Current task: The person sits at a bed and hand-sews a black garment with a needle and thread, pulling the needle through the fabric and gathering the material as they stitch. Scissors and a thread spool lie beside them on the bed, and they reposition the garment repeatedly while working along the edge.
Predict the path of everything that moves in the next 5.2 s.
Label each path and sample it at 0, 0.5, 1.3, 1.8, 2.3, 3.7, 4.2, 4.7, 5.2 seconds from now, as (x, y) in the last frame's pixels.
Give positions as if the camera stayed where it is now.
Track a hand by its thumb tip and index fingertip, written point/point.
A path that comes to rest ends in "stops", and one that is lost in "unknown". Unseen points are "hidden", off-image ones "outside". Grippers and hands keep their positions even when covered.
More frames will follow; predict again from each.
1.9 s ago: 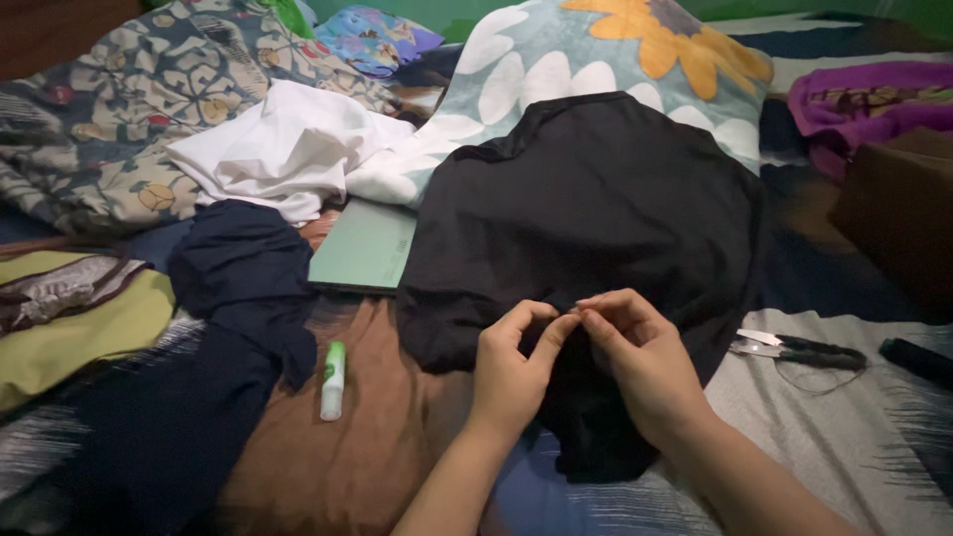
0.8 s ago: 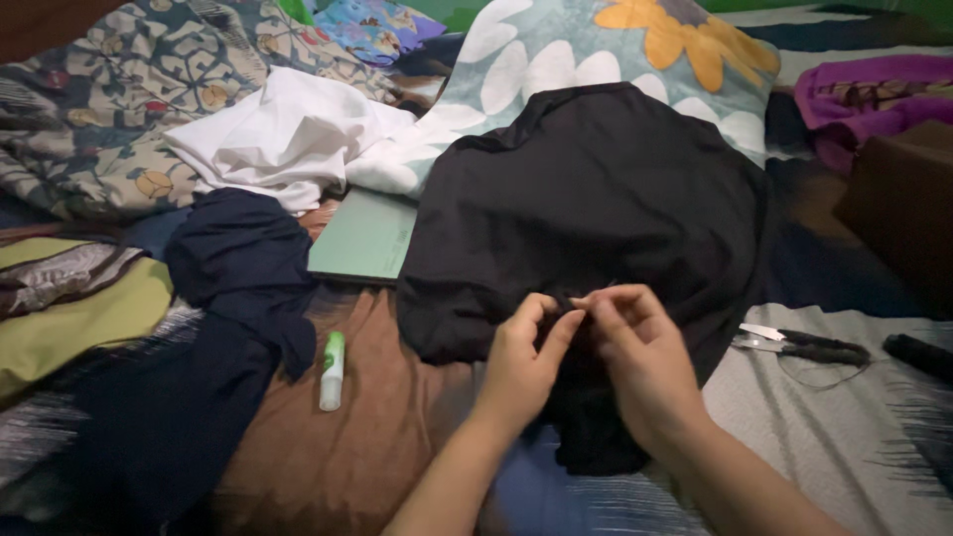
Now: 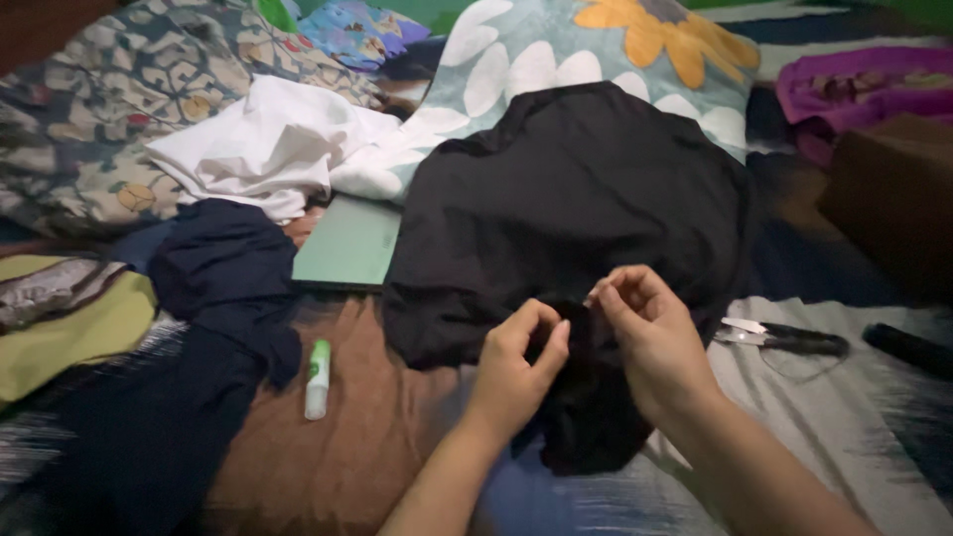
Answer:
sewing needle with thread: (591, 298) (610, 284) hidden hidden hidden (529, 312) hidden hidden hidden
left hand: (565, 327)/(554, 331) (524, 298)/(525, 307) (513, 291)/(514, 310) (513, 294)/(516, 305) (520, 296)/(550, 286) (519, 293)/(552, 283) (514, 292)/(570, 307) (514, 291)/(564, 297) (517, 288)/(559, 296)
right hand: (603, 288)/(605, 284) (618, 275)/(622, 273) (617, 298)/(621, 295) (568, 311)/(576, 288) (582, 305)/(577, 295) (592, 298)/(587, 285) (661, 255)/(664, 263) (627, 272)/(619, 265) (600, 291)/(605, 292)

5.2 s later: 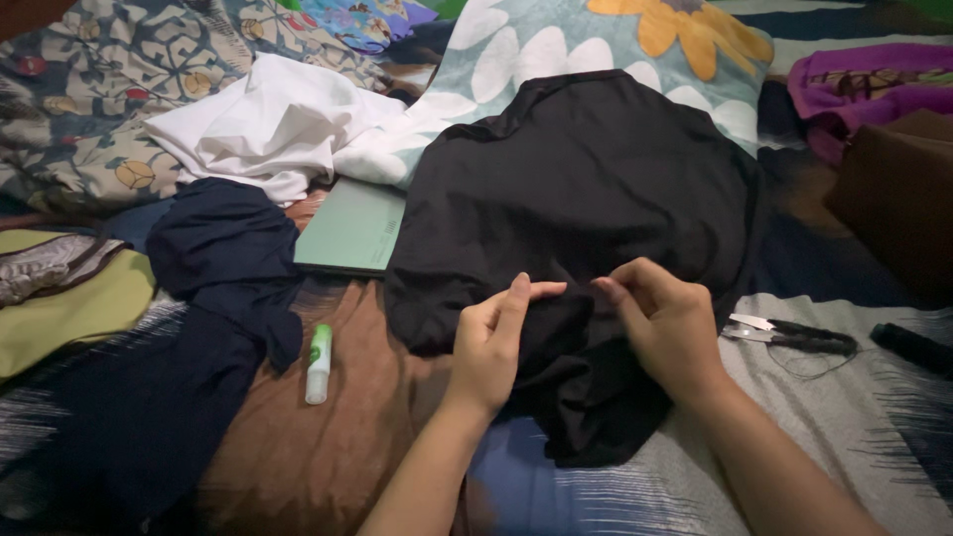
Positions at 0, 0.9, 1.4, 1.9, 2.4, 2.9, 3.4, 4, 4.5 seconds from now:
sewing needle with thread: hidden hidden (578, 284) (583, 284) (585, 283) (587, 282) (589, 281) (614, 268) (624, 266)
left hand: (521, 278)/(563, 288) (500, 278)/(563, 286) (509, 278)/(561, 287) (543, 297)/(563, 291) (531, 285)/(565, 290) (505, 276)/(565, 286) (557, 303)/(571, 283) (587, 409)/(586, 284) (589, 427)/(602, 301)
right hand: (604, 284)/(609, 286) (606, 286)/(603, 270) (590, 297)/(591, 285) (590, 294)/(589, 281) (651, 252)/(646, 258) (684, 249)/(673, 253) (594, 291)/(592, 288) (621, 270)/(625, 273) (633, 260)/(638, 265)

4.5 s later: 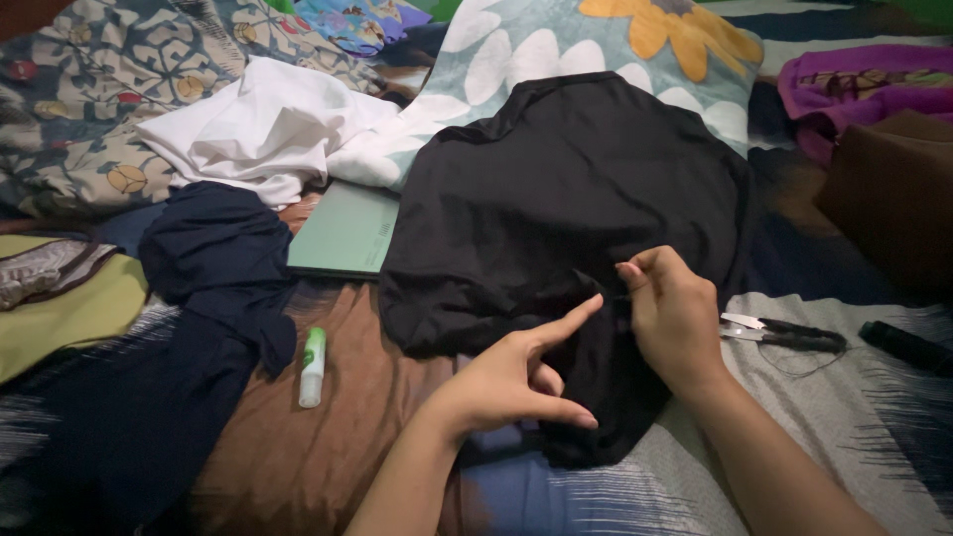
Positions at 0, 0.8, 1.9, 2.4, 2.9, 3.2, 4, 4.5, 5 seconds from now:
sewing needle with thread: (618, 266) (601, 268) hidden hidden hidden (661, 263) hidden hidden hidden
left hand: (584, 427)/(596, 301) (578, 416)/(582, 287) (550, 327)/(497, 234) (422, 260)/(446, 237) (440, 270)/(423, 253) (439, 274)/(421, 250) (463, 271)/(448, 264) (458, 271)/(440, 274) (450, 257)/(457, 270)
right hand: (627, 261)/(632, 265) (607, 274)/(603, 283) (562, 331)/(583, 309) (535, 446)/(525, 392) (638, 326)/(606, 302) (655, 291)/(661, 291) (651, 262)/(679, 229) (643, 278)/(641, 276) (750, 226)/(720, 221)

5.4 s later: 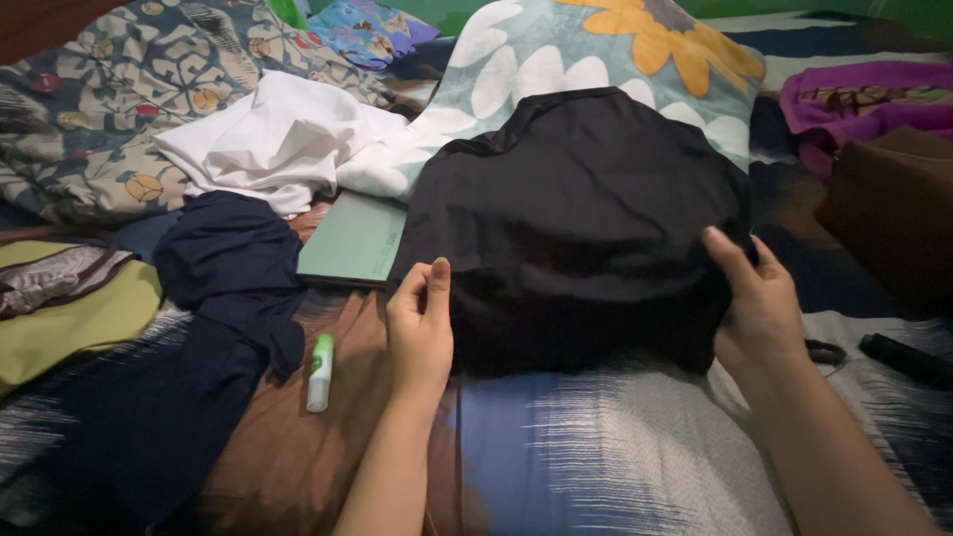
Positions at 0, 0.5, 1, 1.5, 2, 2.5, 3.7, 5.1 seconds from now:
left hand: (441, 259)/(438, 306) (434, 259)/(440, 303) (445, 258)/(449, 299) (484, 276)/(475, 281) (488, 280)/(484, 291) (540, 325)/(533, 308) (515, 316)/(532, 306) (549, 367)/(536, 377)
right hand: (711, 243)/(716, 239) (743, 233)/(734, 230) (754, 233)/(778, 244) (774, 228)/(766, 214) (779, 233)/(779, 225) (786, 228)/(774, 209) (775, 231)/(766, 208) (770, 232)/(750, 245)

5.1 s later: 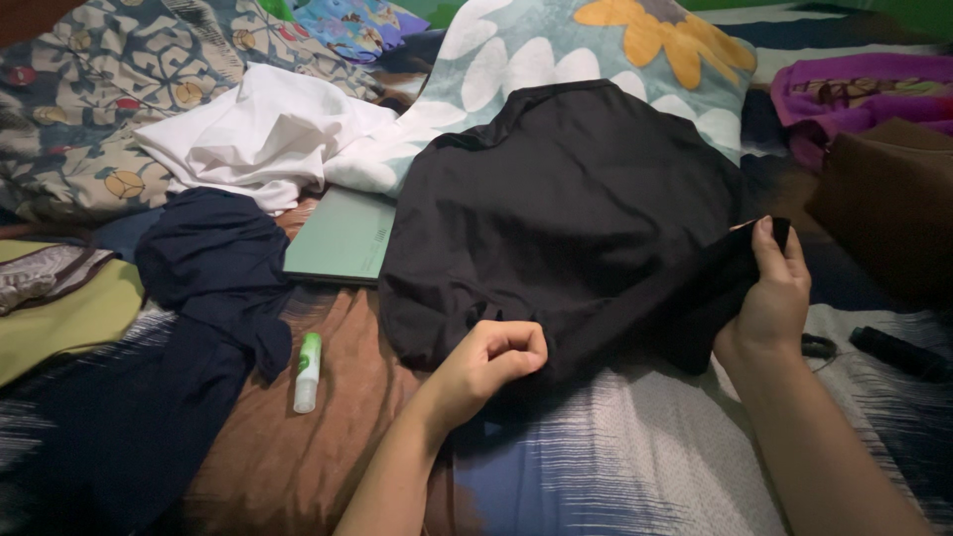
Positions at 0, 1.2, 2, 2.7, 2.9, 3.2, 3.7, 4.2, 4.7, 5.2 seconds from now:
black garment: (569, 238) (562, 238) (545, 240) (531, 239) (536, 239) (544, 239) (556, 242) stops
black-handled thread snips: (816, 345) (816, 345) (740, 339) (750, 320) (781, 305) (785, 247) (662, 295) (604, 318) (567, 337) (569, 336)
left hand: (540, 363)/(528, 374) (549, 337)/(538, 339) (523, 353)/(513, 357) (496, 359)/(497, 358) (500, 349)/(496, 352) (510, 344)/(505, 347) (538, 348)/(544, 344) (522, 309)/(529, 293) (519, 301)/(523, 281) (527, 309)/(532, 288)
right hand: (761, 225)/(742, 238) (600, 301)/(605, 257) (726, 374)/(731, 327) (726, 341)/(743, 316) (748, 327)/(790, 308) (758, 276)/(793, 254) (642, 272)/(635, 261) (616, 286)/(581, 323) (588, 314)/(560, 359) (592, 313)/(559, 353)

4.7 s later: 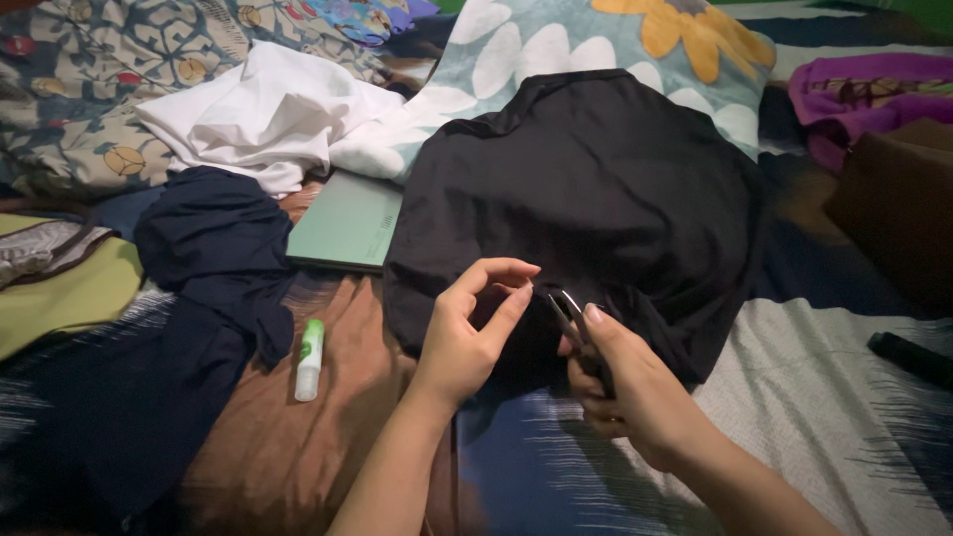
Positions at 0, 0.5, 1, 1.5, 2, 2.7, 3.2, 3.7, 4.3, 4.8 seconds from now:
black-handled thread snips: (582, 335) (582, 334) (591, 330) (590, 332) (584, 338) (582, 339) (628, 306) (640, 308) (647, 303) (670, 295)
left hand: (527, 295)/(532, 274) (535, 303)/(540, 282) (559, 332)/(574, 293) (557, 330)/(563, 321) (555, 329)/(551, 330) (554, 331)/(551, 336) (552, 321)/(559, 288) (527, 293)/(533, 271) (521, 289)/(528, 266) (510, 281)/(517, 261)
right hand: (597, 310)/(566, 356) (601, 310)/(565, 349) (612, 301)/(576, 348) (608, 303)/(575, 364) (591, 312)/(579, 368) (590, 316)/(583, 369) (599, 303)/(576, 308) (592, 336)/(605, 341) (605, 329)/(620, 335) (632, 315)/(631, 321)

